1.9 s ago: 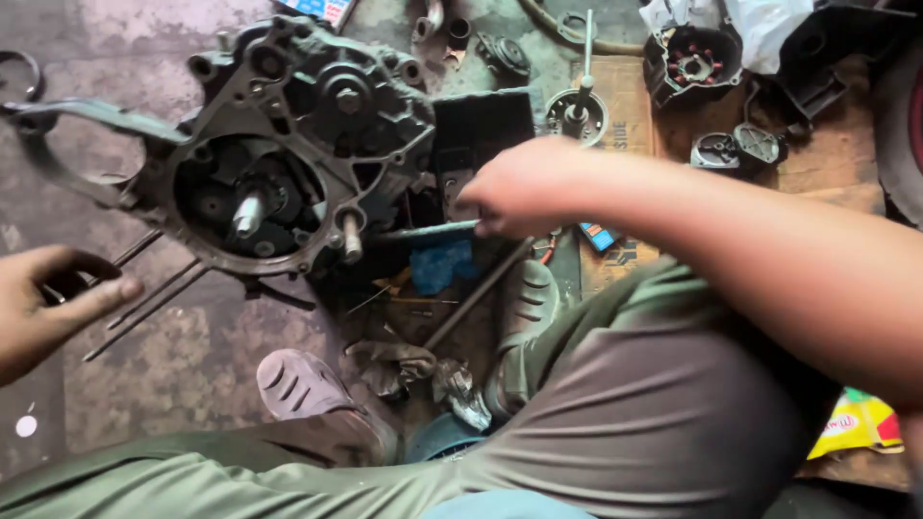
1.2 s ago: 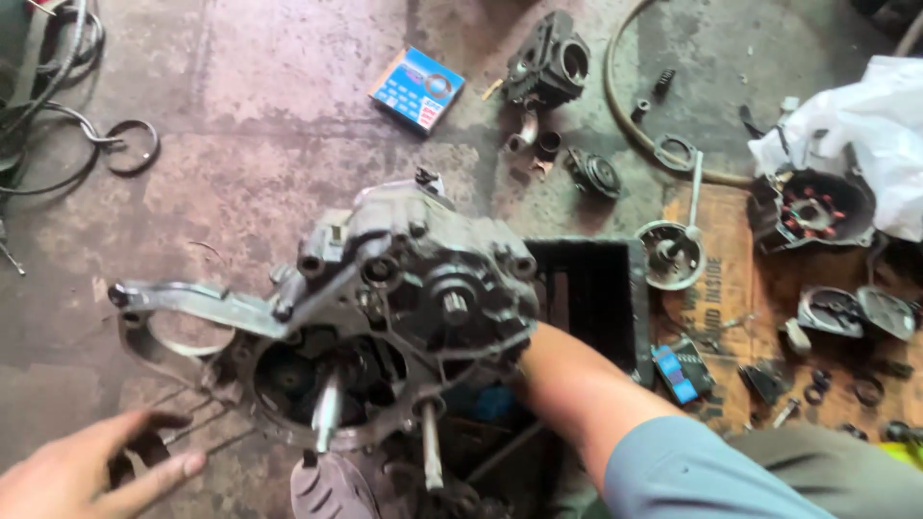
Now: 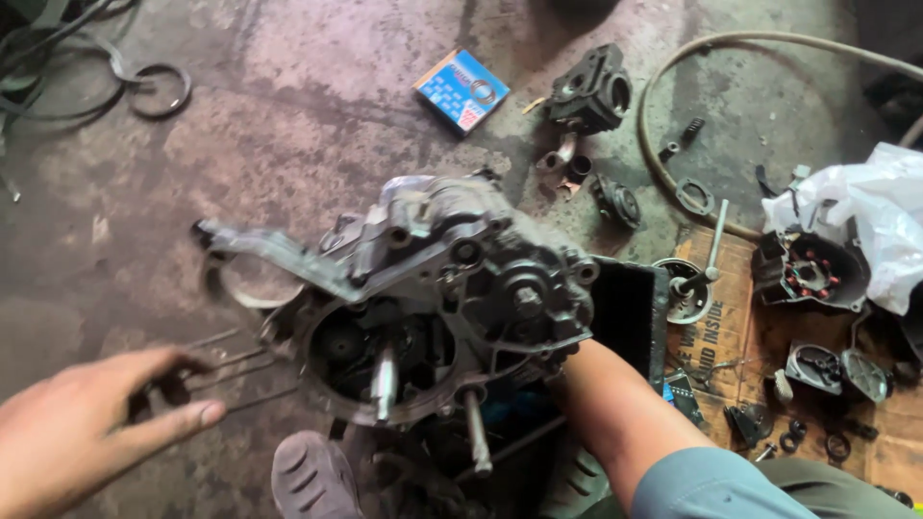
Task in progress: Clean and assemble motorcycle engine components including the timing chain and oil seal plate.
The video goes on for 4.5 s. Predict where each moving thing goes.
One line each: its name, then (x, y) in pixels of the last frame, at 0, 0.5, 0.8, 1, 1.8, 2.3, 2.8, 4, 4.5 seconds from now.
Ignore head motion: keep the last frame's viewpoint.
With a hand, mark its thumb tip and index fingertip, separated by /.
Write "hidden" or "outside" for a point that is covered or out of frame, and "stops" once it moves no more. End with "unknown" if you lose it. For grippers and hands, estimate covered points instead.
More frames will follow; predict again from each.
round metal oil seal plate: hidden hidden hidden hidden (674, 277) (675, 261) (641, 308) (653, 312) (705, 265)
dark greasy rag: (410, 491) (410, 491) (410, 491) (410, 491) (410, 491) (410, 491) (410, 491) (420, 463) outside
left hand: (221, 408)/(200, 372) (228, 408)/(200, 362) (231, 407)/(204, 357) (243, 397)/(221, 336) (241, 395)/(227, 342) (233, 403)/(215, 359) (243, 398)/(224, 374) (430, 465)/(428, 453) (558, 518)/(561, 511)
right hand: (462, 318)/(463, 317) (462, 266)/(458, 265) (477, 249)/(469, 248) (520, 255)/(508, 251) (729, 286)/(723, 251) (742, 280)/(736, 253) (702, 333)/(688, 303) (710, 322)/(690, 284) (772, 262)/(763, 240)

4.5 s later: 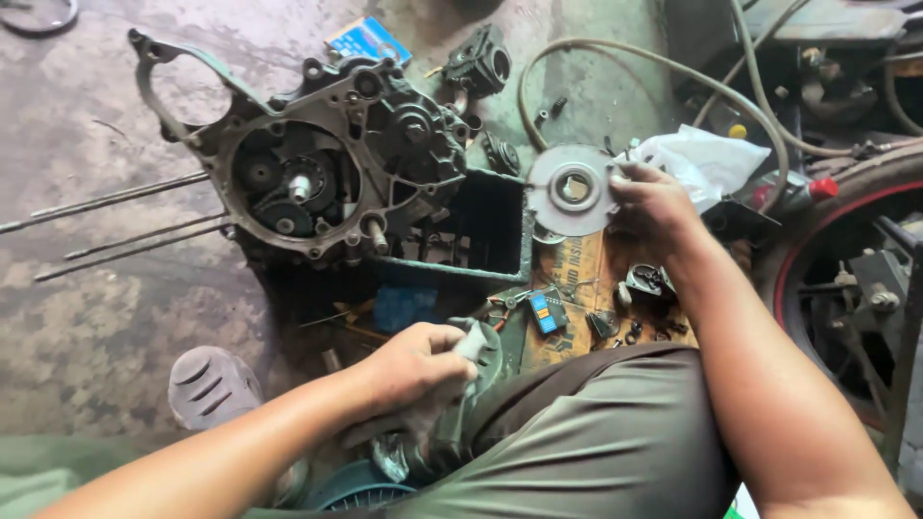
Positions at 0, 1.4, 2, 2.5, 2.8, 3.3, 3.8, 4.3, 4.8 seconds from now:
round metal oil seal plate: (573, 190) (568, 194) (546, 219) (529, 251) (532, 247) (553, 201) (648, 174) (588, 155) (496, 273)
light grey cleaning rag: (389, 456) (389, 456) (428, 416) (449, 420) (427, 417) (397, 414) (423, 360) (419, 251) (380, 139)
dark greasy rag: (450, 378) (198, 385) (261, 350) stops
left hand: (465, 370)/(469, 371) (295, 455)/(294, 427) (422, 413)/(416, 401) (452, 413)/(447, 410) (364, 423)/(372, 410) (344, 419)/(353, 414) (381, 391)/(410, 348) (397, 235)/(441, 203) (389, 186)/(406, 163)
right hand: (615, 180)/(610, 169) (610, 168)/(601, 161) (576, 206)/(578, 194) (549, 239)/(555, 225) (551, 234)/(560, 220) (596, 193)/(589, 182) (659, 163)/(640, 153) (646, 138)/(620, 129) (526, 264)/(519, 229)

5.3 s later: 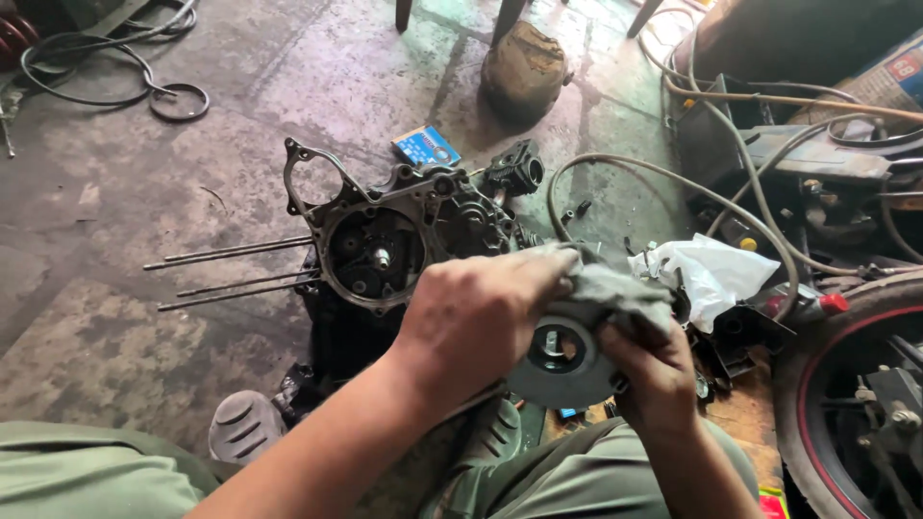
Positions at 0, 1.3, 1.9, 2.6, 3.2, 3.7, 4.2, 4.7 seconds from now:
round metal oil seal plate: (560, 346) (562, 311) (509, 346) (478, 224) (491, 240) (493, 265) (494, 259) (466, 275)
light grey cleaning rag: (606, 285) (490, 295) (449, 314) (576, 288) (553, 285) (517, 338) (503, 305) (545, 301)
left hand: (542, 298)/(570, 252) (525, 306)/(491, 272) (486, 293)/(482, 273) (448, 243)/(447, 218) (460, 264)/(468, 241) (455, 270)/(469, 259) (457, 265)/(467, 244) (420, 255)/(425, 261)
right hand: (604, 332)/(593, 298) (615, 291)/(606, 268) (544, 316)/(527, 303) (622, 308)/(609, 261) (574, 305)/(576, 249) (562, 331)/(541, 285) (516, 344)/(505, 306) (574, 303)/(554, 270)

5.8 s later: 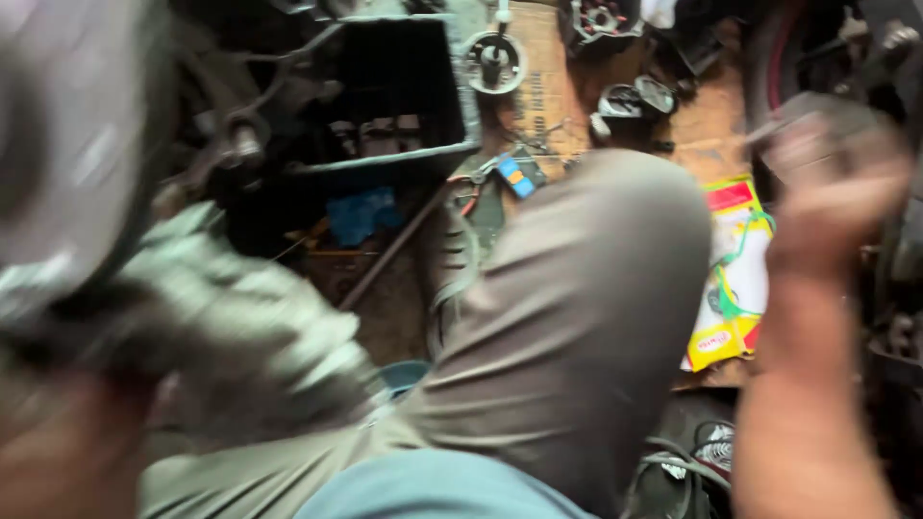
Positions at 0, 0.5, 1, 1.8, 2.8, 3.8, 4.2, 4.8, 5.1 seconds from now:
round metal oil seal plate: (50, 137) (64, 202) (81, 282) (117, 340) (45, 438) (98, 420) (124, 400) (144, 387) (146, 378)
light grey cleaning rag: (245, 317) (214, 352) (166, 407) hidden outside outside outside outside outside
thin flat metal blade: hidden hidden hidden (330, 249) (268, 319) (284, 311) (280, 307) (242, 335) (230, 331)
right hand: (801, 126)/(813, 131) (525, 293)/(528, 286) (462, 247)/(471, 242) (398, 229)/(365, 197) (331, 292)/(267, 281) (307, 294)/(276, 289) (299, 292)/(273, 291) (265, 312)/(236, 308) (264, 321)/(220, 314)

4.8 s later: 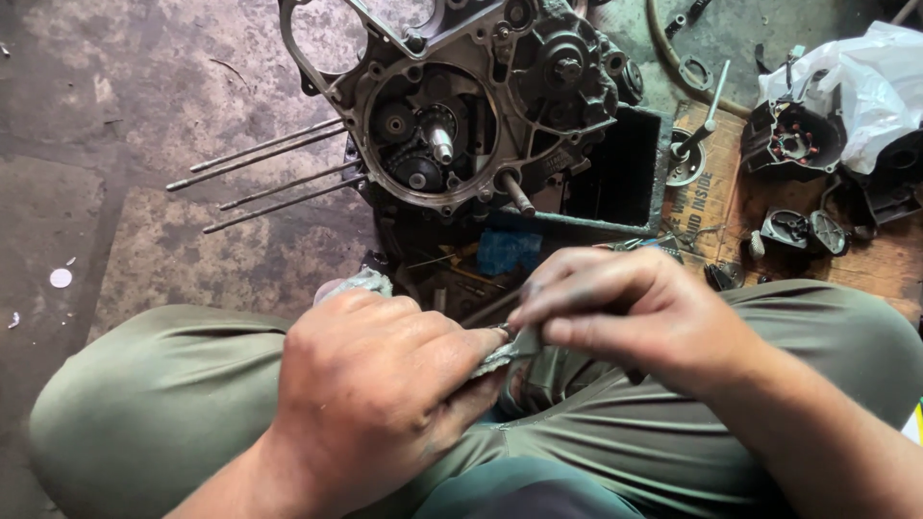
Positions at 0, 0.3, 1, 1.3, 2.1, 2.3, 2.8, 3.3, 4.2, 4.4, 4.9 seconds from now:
round metal oil seal plate: (487, 358) (485, 351) (475, 354) (429, 339) (462, 312) (447, 321) (448, 309) (459, 315) (449, 313) (386, 242) (313, 186)
light grey cleaning rag: (361, 285) (381, 288) (414, 364) (432, 403) (417, 264) (413, 271) (429, 265) (426, 325) (422, 433) (423, 369) (358, 312)
thin flat metal blade: (526, 340) (526, 335) (544, 342) (530, 308) (574, 326) (594, 333) (618, 333) (553, 331) (585, 304) (594, 328) (840, 232)
thin rubber O-ring: hidden hidden hidden hidden (509, 259) (513, 264) (521, 252) (514, 285) (456, 301) (468, 325) (577, 256)
left hand: (497, 382)/(491, 344) (493, 374)/(489, 342) (484, 370)/(483, 341) (416, 321)/(412, 282) (455, 322)/(438, 291) (437, 324)/(417, 288) (437, 309)/(420, 274) (456, 317)/(442, 285) (395, 239)/(473, 244) (307, 204)/(377, 188) (210, 203)/(256, 162)
right hand: (558, 329)/(525, 317) (557, 336)/(524, 318) (603, 335)/(542, 321) (598, 321)/(565, 306) (539, 302)/(545, 265) (540, 296)/(550, 271) (545, 306)/(554, 250) (545, 308)/(552, 282) (556, 323)/(556, 309) (554, 344)/(550, 334) (736, 278)/(715, 241)

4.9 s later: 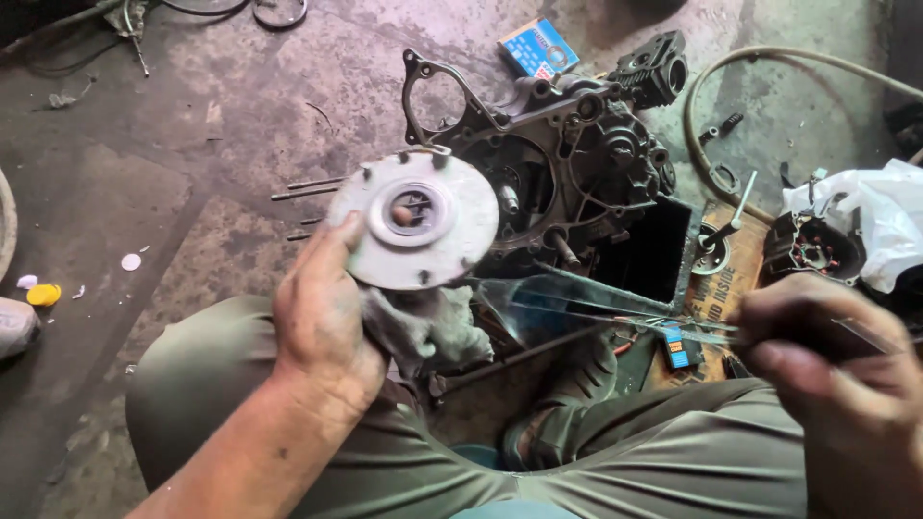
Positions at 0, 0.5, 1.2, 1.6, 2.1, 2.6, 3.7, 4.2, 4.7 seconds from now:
round metal oil seal plate: (412, 216) (420, 224) (627, 274) (634, 315) (609, 389) (629, 381) (615, 322) (663, 229) (638, 216)
light grey cleaning rag: (425, 329) (442, 336) (440, 335) (465, 384) (630, 344) (647, 349) (482, 316) (720, 341) (615, 253)
thin flat metal blade: (861, 334) (611, 401) (785, 290) (811, 319) (757, 370) (736, 389) (738, 271) (708, 249) (732, 245)
left hand: (336, 214)/(370, 189) (361, 219)/(403, 209) (464, 335)/(457, 249) (426, 351)/(481, 312) (608, 346)/(642, 288) (630, 350)/(652, 303) (530, 319)/(548, 298) (709, 378)/(750, 310) (642, 355)/(675, 316)
right hand: (765, 361)/(748, 324) (595, 429)/(579, 376) (700, 288)/(706, 280) (715, 316)/(712, 294) (652, 351)/(647, 332) (647, 361)/(648, 337) (679, 290)/(653, 272) (707, 263)/(662, 257) (694, 247)/(675, 243)

